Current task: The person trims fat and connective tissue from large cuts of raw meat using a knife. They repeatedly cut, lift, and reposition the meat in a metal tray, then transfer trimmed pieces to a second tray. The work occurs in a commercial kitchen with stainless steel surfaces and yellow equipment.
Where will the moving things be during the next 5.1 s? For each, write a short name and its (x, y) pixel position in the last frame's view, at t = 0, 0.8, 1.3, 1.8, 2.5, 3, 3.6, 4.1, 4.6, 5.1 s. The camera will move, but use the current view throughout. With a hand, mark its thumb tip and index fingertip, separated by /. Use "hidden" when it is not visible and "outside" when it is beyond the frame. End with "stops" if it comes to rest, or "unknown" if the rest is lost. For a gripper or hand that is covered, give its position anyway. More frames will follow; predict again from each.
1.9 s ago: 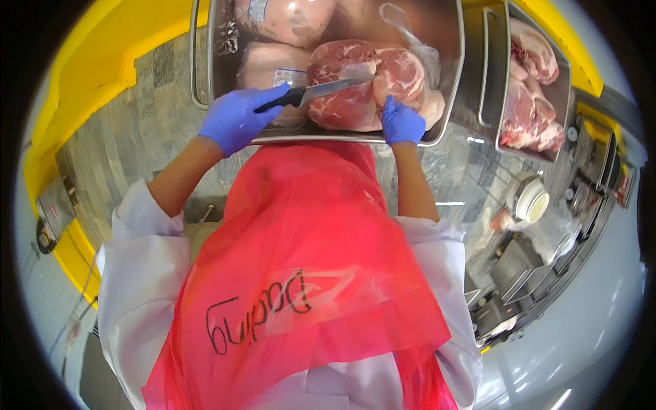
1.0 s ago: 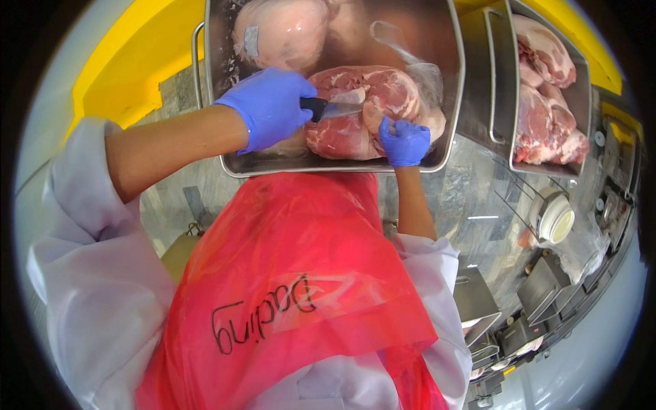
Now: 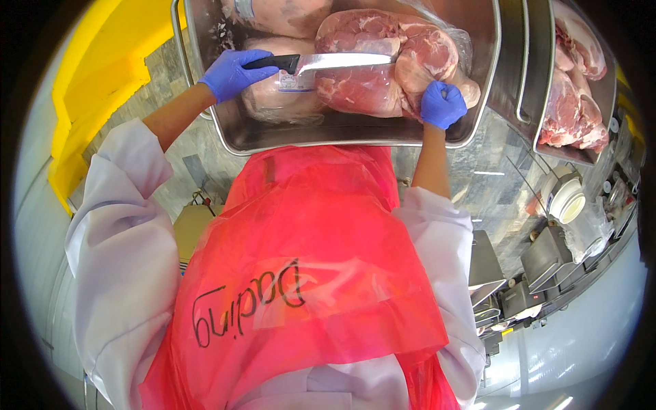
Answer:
black-handled knife: (313, 63) (334, 8) (346, 25) (344, 90) (330, 59) (344, 71) (332, 51) (340, 63) (305, 112) (348, 128)
large red cut of raw pork: (381, 64) (386, 25) (396, 32) (384, 61) (373, 70) (379, 71) (375, 73) (373, 72) (370, 78) (378, 76)
clear plastic meat bag: (451, 77) (456, 63) (445, 90) (423, 117) (397, 130) (403, 134) (395, 140) stops
left hand: (272, 72)/(269, 57) (296, 19)/(277, 7) (314, 35)/(311, 20) (315, 84)/(317, 74) (295, 51)/(317, 35) (310, 57)/(320, 42) (289, 35)/(295, 25) (288, 62)/(316, 39) (257, 116)/(276, 92) (309, 146)/(324, 130)
right hand: (438, 83)/(437, 93) (420, 41)/(433, 50) (402, 66)/(407, 81) (371, 110)/(373, 121) (358, 127)/(352, 140) (364, 130)/(357, 139) (363, 138)/(356, 150) (368, 140)/(360, 151) (370, 135)/(362, 146) (365, 136)/(353, 143)

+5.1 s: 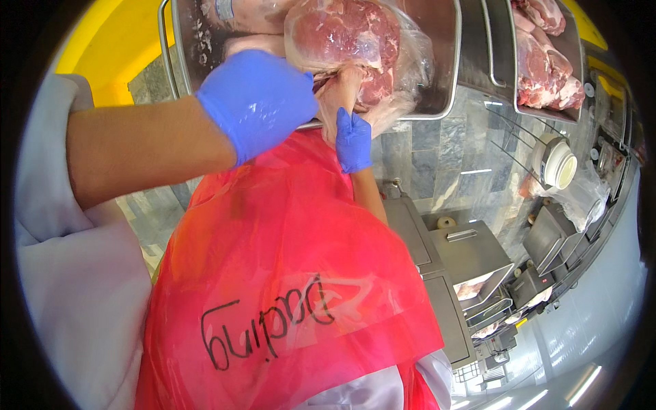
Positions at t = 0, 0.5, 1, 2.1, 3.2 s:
black-handled knife: (318, 76) (296, 44) (284, 58) (303, 15) (282, 64)
clear plastic meat bag: (377, 108) (377, 112) (376, 116) (369, 105) (369, 92)
left hand: (281, 98)/(294, 83) (275, 31)/(274, 28) (254, 61)/(256, 50) outside (241, 63)/(246, 54)
right hand: (342, 108)/(332, 120) (349, 118)/(340, 133) (350, 138)/(345, 151) (386, 99)/(382, 122) (381, 82)/(374, 98)

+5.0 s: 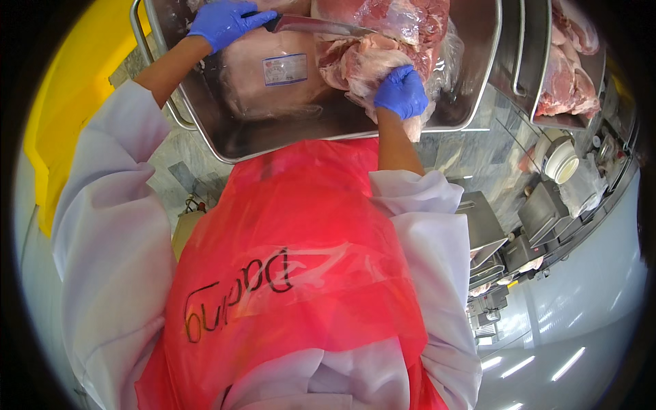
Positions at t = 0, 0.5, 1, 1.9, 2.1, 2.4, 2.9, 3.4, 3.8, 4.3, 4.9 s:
black-handled knife: (302, 25) (297, 36) (300, 37) (279, 22) (281, 15) (266, 27) (235, 47) (230, 74) (232, 68) (292, 28) outside
large red cut of raw pork: (381, 33) (380, 21) (382, 21) (372, 21) (372, 13) (374, 12) (370, 18) (368, 11) (373, 18) stops
clear plastic meat bag: (398, 77) (407, 76) (407, 74) (409, 78) (402, 85) (399, 100) (412, 97) (397, 79) (391, 97) (412, 86) (407, 81)
left hand: (268, 20)/(253, 20) (266, 33)/(252, 35) (266, 38)/(258, 33) (238, 49)/(242, 57) (240, 52)/(248, 62) (235, 66)/(246, 78) (216, 84)/(231, 92) (216, 112)/(228, 124) (219, 111)/(231, 124) (235, 72)/(224, 60) outside
right hand: (406, 66)/(400, 78) (403, 62)/(400, 75) (403, 61)/(399, 72) (376, 65)/(378, 72) (343, 88)/(347, 89) (360, 121)/(360, 124) (352, 72)/(380, 61) (356, 37)/(359, 39) (291, 85)/(295, 82) (405, 87)/(402, 84) (395, 99)/(392, 100)

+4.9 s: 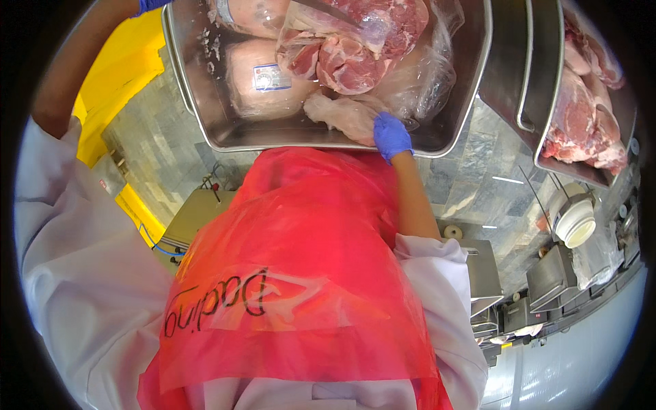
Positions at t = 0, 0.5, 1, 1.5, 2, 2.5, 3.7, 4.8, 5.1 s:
black-handled knife: (323, 8) (344, 14) (360, 19) (371, 23) (404, 85) (390, 172) (319, 160) (523, 158) (587, 296)
large red cut of raw pork: (352, 37) (360, 38) (356, 47) (353, 54) (339, 36) (345, 45) (360, 30) (375, 19) (375, 19)
clear plastic meat bag: (395, 100) (395, 99) (396, 100) (400, 106) (433, 64) (433, 80) (522, 233) (548, 287) (550, 294)
right hand: (376, 117)/(377, 119) (381, 120)/(380, 123) (389, 117)/(389, 120) (403, 132)/(407, 134) (407, 126)/(412, 128) (417, 121)/(415, 123) (541, 378)/(546, 379) (543, 363)/(548, 356) (551, 324)/(554, 318)

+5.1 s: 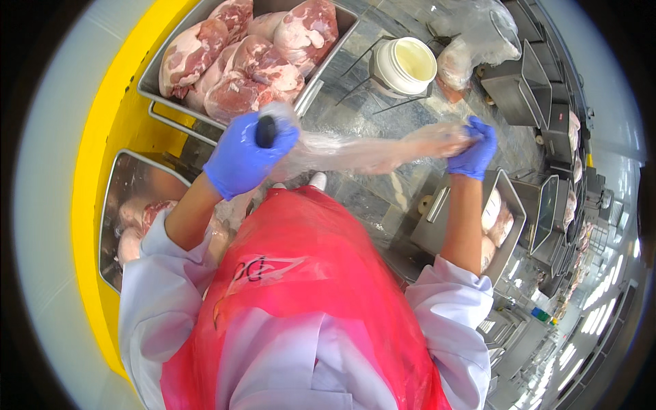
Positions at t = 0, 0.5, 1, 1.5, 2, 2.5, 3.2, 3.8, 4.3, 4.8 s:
black-handled knife: (265, 131) (586, 92) outside outside outside (453, 1) (390, 196) (304, 283) (193, 269) (179, 280)
clear plastic meat bag: (364, 152) (448, 116) (549, 94) (550, 121) (565, 62) (517, 37) hidden hidden hidden hidden
left hand: (293, 136)/(286, 143) (581, 108)/(576, 106) (560, 44)/(554, 35) outside outside (454, 3)/(449, 3) (398, 182)/(389, 180) (307, 277)/(293, 279) (214, 261)/(201, 262) (197, 270)/(185, 274)
right hand: (479, 124)/(469, 117) (416, 115)/(428, 87) (539, 106)/(540, 102) (573, 120)/(573, 113) unknown

